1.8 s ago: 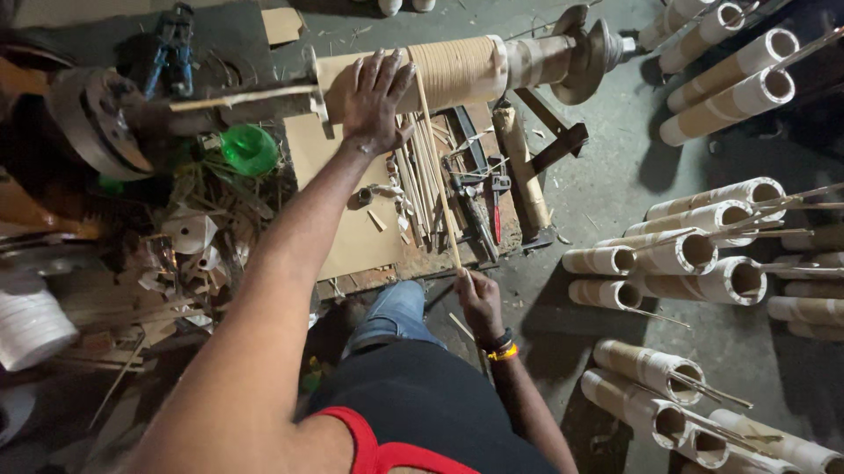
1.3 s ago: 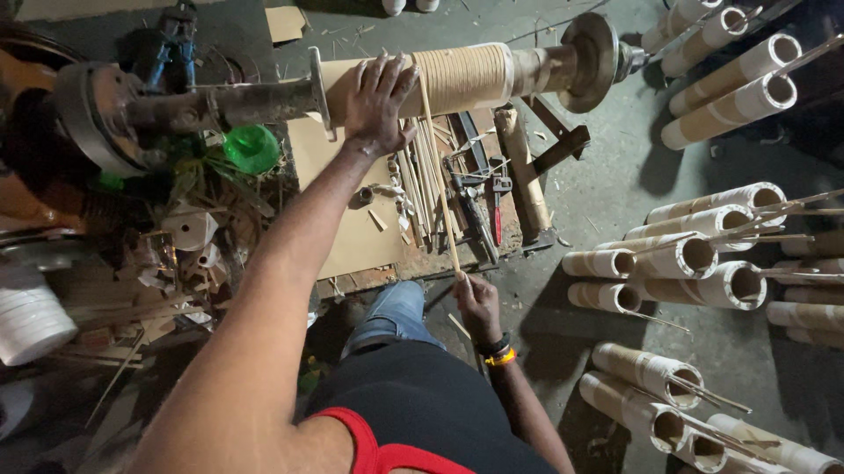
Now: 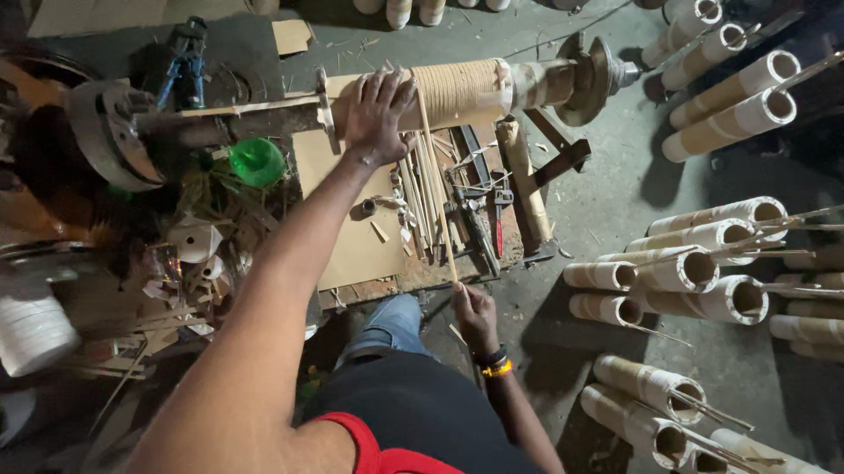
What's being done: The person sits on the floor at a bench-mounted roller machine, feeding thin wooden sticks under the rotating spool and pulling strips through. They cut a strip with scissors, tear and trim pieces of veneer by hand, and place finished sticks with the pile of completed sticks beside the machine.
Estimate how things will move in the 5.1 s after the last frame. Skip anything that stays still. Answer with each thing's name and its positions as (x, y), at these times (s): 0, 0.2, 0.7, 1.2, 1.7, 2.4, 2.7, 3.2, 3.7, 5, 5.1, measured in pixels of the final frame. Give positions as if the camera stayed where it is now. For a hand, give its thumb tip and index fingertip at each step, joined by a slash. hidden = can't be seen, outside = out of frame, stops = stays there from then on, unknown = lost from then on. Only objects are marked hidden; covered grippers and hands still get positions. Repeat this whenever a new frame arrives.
long thin tan strip: (438, 188) (433, 193) (432, 201) (460, 165) (459, 159) (457, 156) (458, 153) (456, 155) (459, 154) (462, 141) (462, 143)
left hand: (410, 136)/(411, 76) (410, 147)/(412, 88) (412, 160)/(409, 100) (435, 115)/(433, 54) (431, 111)/(436, 46) (431, 109)/(432, 44) (430, 107)/(434, 40) (435, 108)/(433, 40) (434, 111)/(436, 46) (433, 96)/(438, 24) (430, 96)/(437, 25)
right hand: (460, 285)/(459, 308) (455, 289)/(453, 311) (454, 300)/(450, 322) (478, 253)/(476, 275) (480, 250)/(476, 273) (477, 251)/(473, 272) (477, 250)/(472, 274) (476, 252)/(471, 275) (479, 249)/(473, 268) (482, 238)/(477, 258) (481, 239)/(476, 260)

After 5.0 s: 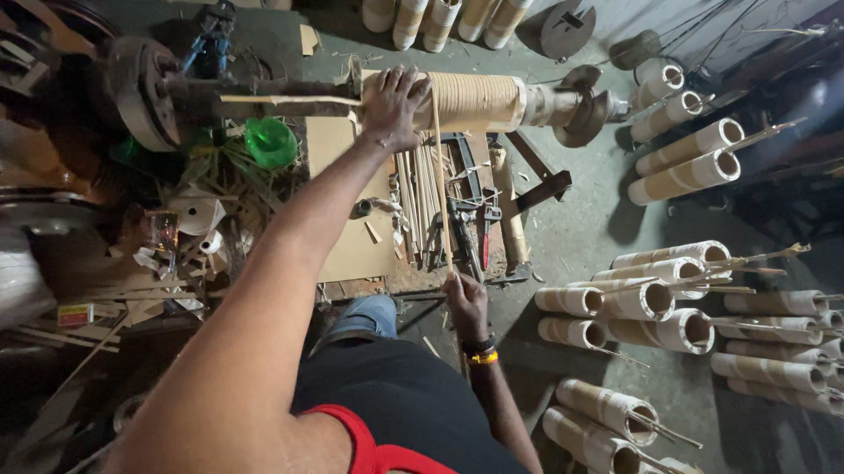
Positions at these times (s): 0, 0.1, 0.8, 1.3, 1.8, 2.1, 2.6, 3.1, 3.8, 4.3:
left hand: (418, 138)/(429, 76) (416, 137)/(428, 76) (420, 137)/(432, 74) (421, 131)/(435, 67) (420, 133)/(433, 69) (410, 134)/(433, 74) (408, 130)/(436, 75) (404, 123)/(433, 70) (400, 130)/(428, 81) (395, 132)/(422, 74)

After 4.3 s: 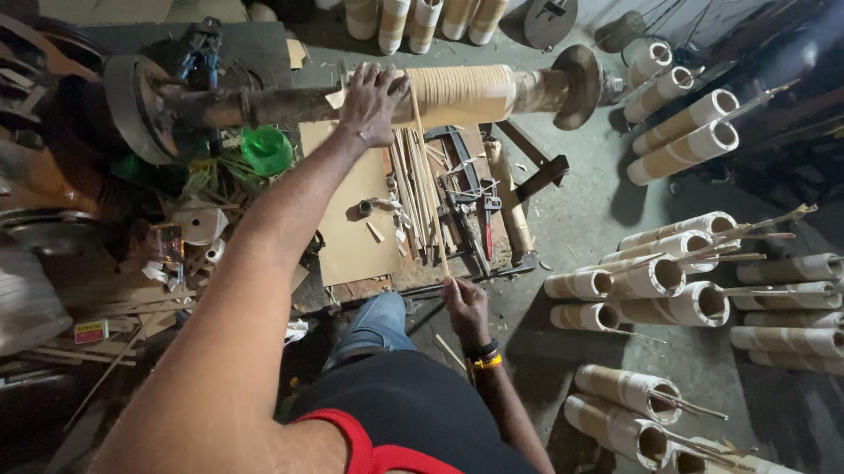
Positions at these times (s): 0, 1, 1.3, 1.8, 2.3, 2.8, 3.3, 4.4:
long thin tan strip: (429, 182) (420, 184) (419, 186) (416, 187) (411, 184) (408, 186) (420, 186) (409, 182)
left hand: (386, 133)/(406, 74) (385, 132)/(400, 76) (379, 135)/(397, 78) (372, 134)/(393, 76) (368, 131)/(388, 75) (366, 137)/(387, 85) (372, 139)/(389, 82) (378, 129)/(392, 79)
right hand: (448, 279)/(443, 295) (443, 280)/(440, 301) (438, 283)/(434, 304) (434, 286)/(430, 305) (429, 282)/(425, 302) (426, 284)/(421, 303) (442, 276)/(440, 297) (426, 276)/(423, 298)

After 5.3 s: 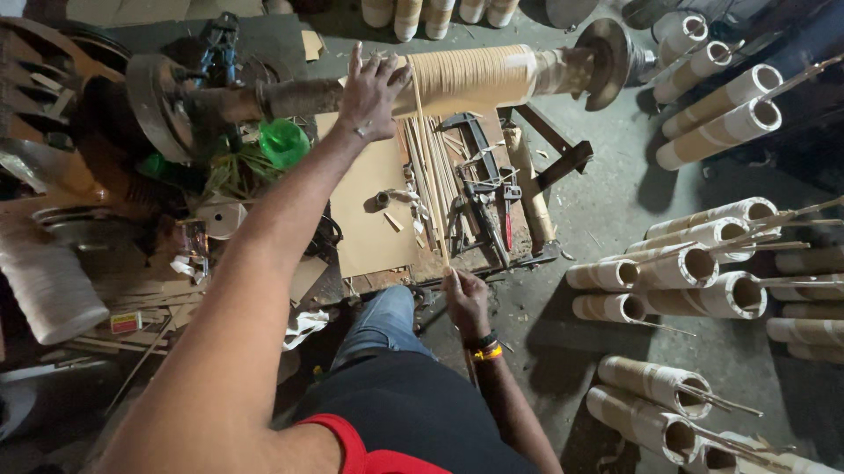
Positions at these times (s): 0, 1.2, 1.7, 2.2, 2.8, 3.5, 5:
long thin tan strip: (430, 169) (420, 177) (415, 174) (413, 166) (408, 177) (411, 168) (421, 164)
left hand: (393, 117)/(409, 66) (381, 127)/(393, 72) (380, 132)/(392, 72) (375, 125)/(390, 67) (364, 151)/(363, 95) (319, 286)/(298, 257) (331, 289)/(303, 254)
right hand: (449, 270)/(445, 290) (438, 273)/(432, 289) (435, 272)/(431, 292) (434, 265)/(429, 284) (428, 276)/(423, 291) (430, 265)/(426, 284) (440, 259)/(434, 270)

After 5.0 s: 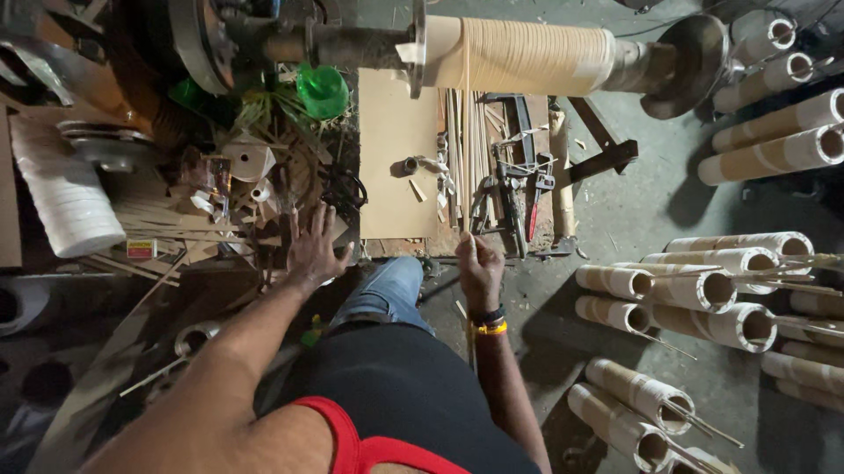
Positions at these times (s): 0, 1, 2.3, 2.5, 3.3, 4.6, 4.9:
long thin tan strip: (467, 136) (476, 134) (479, 121) stops
left hand: (351, 247)/(329, 207) (360, 250)/(340, 211) (364, 244)/(344, 204) stops
right hand: (467, 237)/(458, 247) (477, 237)/(469, 253) (479, 215)/(471, 235) (478, 212)/(471, 232) stops

